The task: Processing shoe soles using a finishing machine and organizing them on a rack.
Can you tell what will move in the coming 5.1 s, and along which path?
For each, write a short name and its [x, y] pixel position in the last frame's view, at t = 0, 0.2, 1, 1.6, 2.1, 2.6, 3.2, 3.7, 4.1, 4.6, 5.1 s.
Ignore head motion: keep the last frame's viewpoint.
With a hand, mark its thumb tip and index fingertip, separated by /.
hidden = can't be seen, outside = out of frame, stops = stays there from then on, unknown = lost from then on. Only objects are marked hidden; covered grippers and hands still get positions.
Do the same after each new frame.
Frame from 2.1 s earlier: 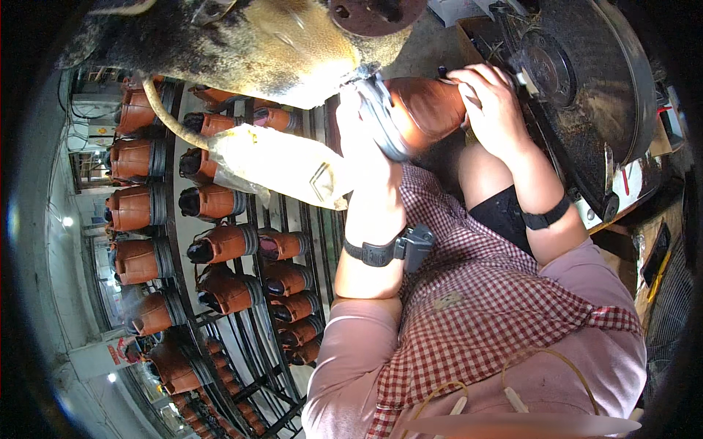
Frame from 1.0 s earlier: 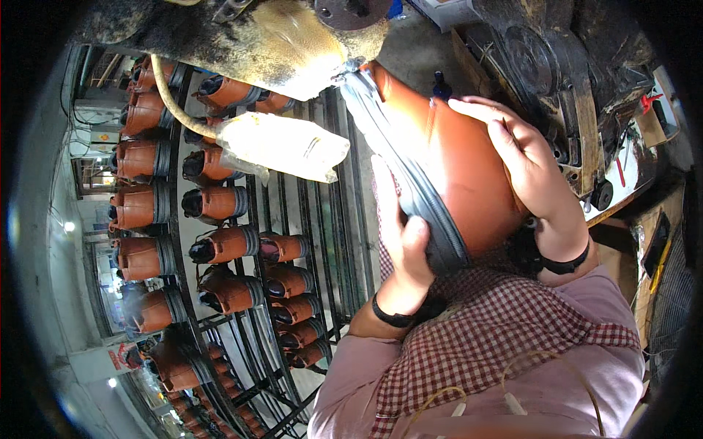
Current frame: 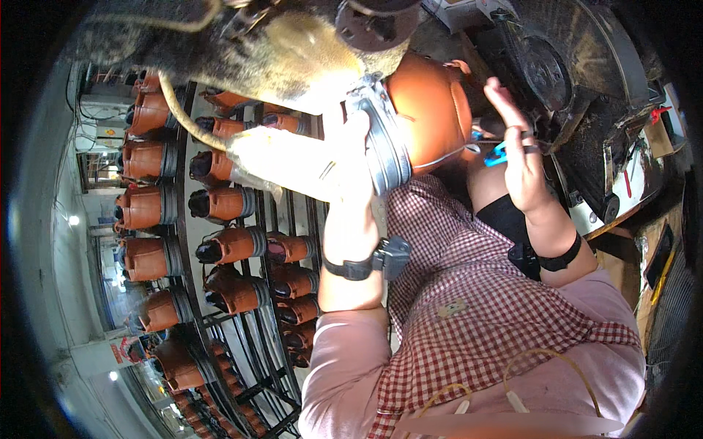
brown leather boot with black sole: [415, 121] [412, 127] [320, 218] [294, 208] [289, 220] stops
brown leather boot with black sole: hidden hidden hidden [279, 161] [284, 153] [335, 182] [407, 227] [394, 146] [417, 129] [412, 123] [417, 137]
blue-handled thread snips: [498, 155] [518, 173] [427, 183] [418, 201] [427, 178] [418, 175] [443, 155] [473, 132] [481, 138] [488, 133] [495, 133]
left hand: [354, 124]/[347, 102] [345, 128]/[357, 113] [321, 230]/[304, 195] [304, 227]/[314, 208] [302, 149]/[286, 152] [368, 191]/[356, 205] [353, 241]/[380, 221] [342, 162]/[323, 131] [363, 120]/[352, 99] [351, 116]/[358, 100] [357, 135]/[352, 110]
right hand: [516, 130]/[491, 98] [510, 175]/[505, 150] [389, 188]/[389, 178] [417, 206]/[410, 192] [417, 194]/[412, 180] [395, 185]/[409, 178] [448, 181]/[439, 178] [437, 140]/[435, 129] [440, 161]/[439, 142] [442, 148]/[448, 138] [449, 142]/[468, 140]

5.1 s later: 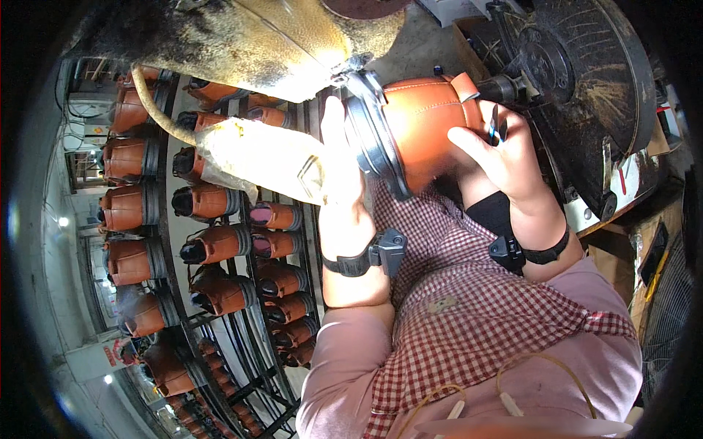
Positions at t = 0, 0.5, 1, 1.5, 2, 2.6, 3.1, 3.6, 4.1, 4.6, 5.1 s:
brown leather boot with black sole: [415, 130] [432, 171] [414, 141] [397, 111] [410, 106] [438, 173] [437, 167] [427, 158] [411, 123] [413, 104] [317, 164]
blue-handled thread snips: [495, 127] [506, 114] hidden hidden hidden [492, 162] [487, 164] [482, 167] [478, 169] [509, 154] [388, 197]
left hand: [350, 126]/[344, 99] [424, 204]/[377, 165] [402, 178]/[350, 124] [358, 168]/[352, 139] [341, 92]/[369, 73] [369, 92]/[350, 71] [423, 214]/[373, 162] [379, 165]/[351, 115] [349, 119]/[336, 86] [349, 106]/[340, 83] [352, 203]/[269, 192]
right hand: [447, 135]/[467, 134] [460, 116]/[480, 125] [486, 95]/[472, 84] [452, 78]/[434, 50] [449, 75]/[438, 51] [477, 147]/[474, 120] [477, 137]/[461, 102] [484, 135]/[462, 111] [478, 121]/[458, 89] [503, 148]/[496, 138] [376, 197]/[385, 183]

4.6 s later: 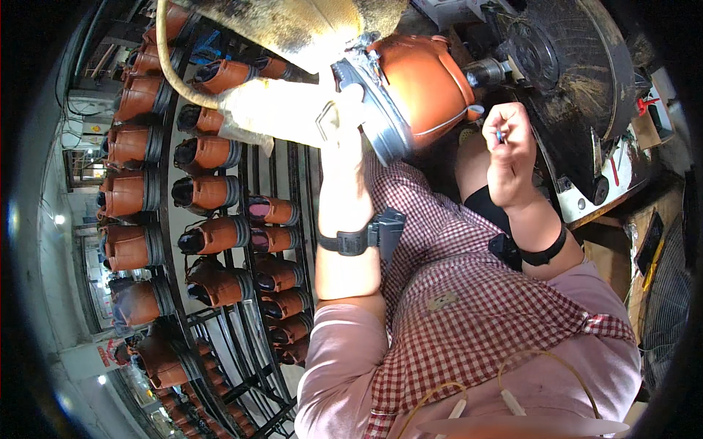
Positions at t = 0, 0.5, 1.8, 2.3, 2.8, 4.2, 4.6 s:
brown leather boot with black sole: [409, 97] [315, 155] hidden hidden [270, 182] stops
brown leather boot with black sole: hidden hidden [270, 120] [295, 136] [398, 181] [405, 101] [408, 97]
blue-handled thread snips: [500, 136] [385, 181] [445, 162] [452, 181] [461, 208] [476, 112] [477, 105]
left hand: [349, 94]/[340, 75] [350, 188]/[269, 178] [300, 124]/[293, 125] [317, 122]/[315, 136] [350, 202]/[360, 186] [345, 96]/[347, 74] [338, 90]/[354, 78]
right hand: [493, 129]/[487, 123] [374, 181]/[383, 167] [437, 174]/[435, 155] [430, 168]/[434, 167] [430, 189]/[423, 177] [435, 128]/[431, 111] [435, 115]/[442, 107]

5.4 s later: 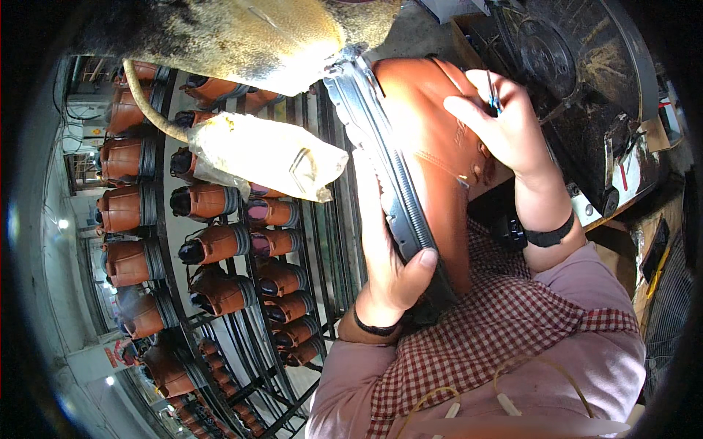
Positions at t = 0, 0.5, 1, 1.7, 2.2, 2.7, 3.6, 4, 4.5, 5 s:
brown leather boot with black sole: [426, 165] [407, 131] [399, 110] [398, 101] [416, 121] [437, 176] [424, 148] [406, 116] [401, 110] [308, 177]
blue-handled thread snips: [493, 97] [480, 119] hidden hidden hidden [494, 164] [495, 155] [495, 152] [516, 150] [391, 186]
left hand: [424, 245]/[369, 189] [396, 172]/[347, 119] [390, 163]/[386, 141] [354, 121]/[340, 79] [334, 81]/[367, 67] [353, 105]/[335, 84] [378, 174]/[347, 127] [351, 123]/[325, 80] [327, 104]/[342, 95] [339, 212]/[282, 190]
right hand: [446, 95]/[449, 93] [489, 82]/[471, 66] [445, 79]/[427, 51] [441, 69]/[427, 45] [467, 109]/[463, 90] [477, 156]/[461, 121] [487, 126]/[453, 104] [474, 126]/[448, 92] [500, 142]/[499, 129] [377, 194]/[377, 174]

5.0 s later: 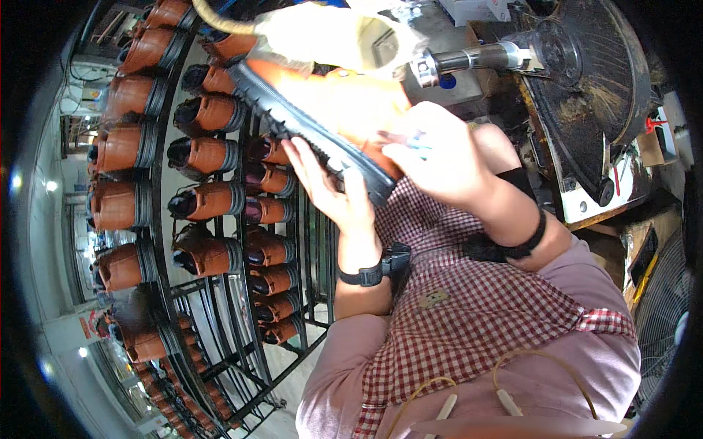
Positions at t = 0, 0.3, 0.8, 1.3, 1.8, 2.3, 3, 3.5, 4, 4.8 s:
brown leather boot with black sole: [330, 123] [315, 142] [306, 103] [268, 130] [268, 130] [268, 130] hidden hidden hidden hidden
brown leather boot with black sole: [208, 254] [208, 254] [208, 254] [208, 254] [242, 255] [412, 180] [423, 81] [429, 82] [434, 80] [445, 130]
blue-handled thread snips: [409, 143] [428, 142] [444, 138] [430, 143] [416, 198] [477, 211] [495, 106] [507, 101] [513, 92] [503, 58]
left hand: [353, 164]/[295, 139] [290, 182]/[299, 135] [303, 127]/[314, 112] [332, 147]/[334, 144] [279, 239]/[280, 266] [355, 202]/[378, 175] [381, 73]/[356, 39] [369, 50]/[370, 37] [362, 47]/[373, 44] [438, 183]/[389, 135]
right hand: [395, 149]/[397, 130] [396, 134]/[387, 114] [438, 140]/[436, 128] [424, 150]/[418, 132] [401, 205]/[395, 206] [451, 180]/[448, 166] [451, 121]/[456, 104] [465, 102]/[474, 99] [472, 91]/[489, 94] [473, 52]/[474, 64]

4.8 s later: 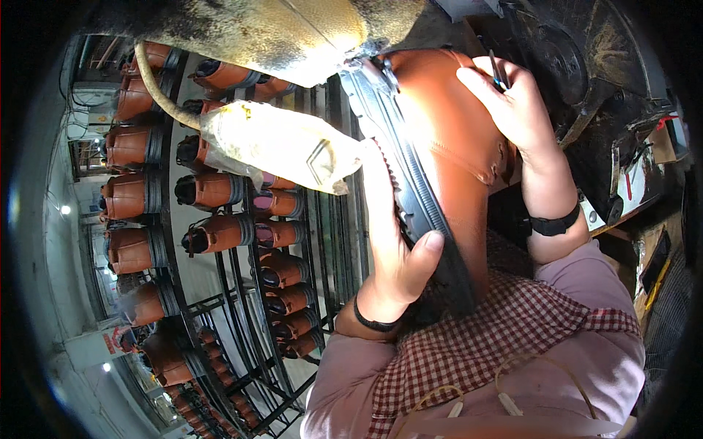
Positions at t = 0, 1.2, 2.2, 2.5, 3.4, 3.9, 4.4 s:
brown leather boot with black sole: [437, 165] [416, 112] [436, 156] [448, 167] [428, 145] [417, 115] [392, 130]
blue-handled thread snips: [498, 75] hidden [493, 162] [502, 161] [495, 157] [492, 155] hidden
left hand: [426, 232]/[381, 173] [396, 154]/[375, 100] [360, 104]/[345, 75] [403, 143]/[351, 96] [376, 144]/[365, 95] [339, 107]/[333, 85] [346, 159]/[302, 113]
right hand: [464, 73]/[466, 84] [463, 73]/[446, 42] [482, 148]/[472, 113] [488, 149]/[470, 111] [500, 138]/[467, 115] [507, 121]/[480, 87] [480, 165]/[477, 159]

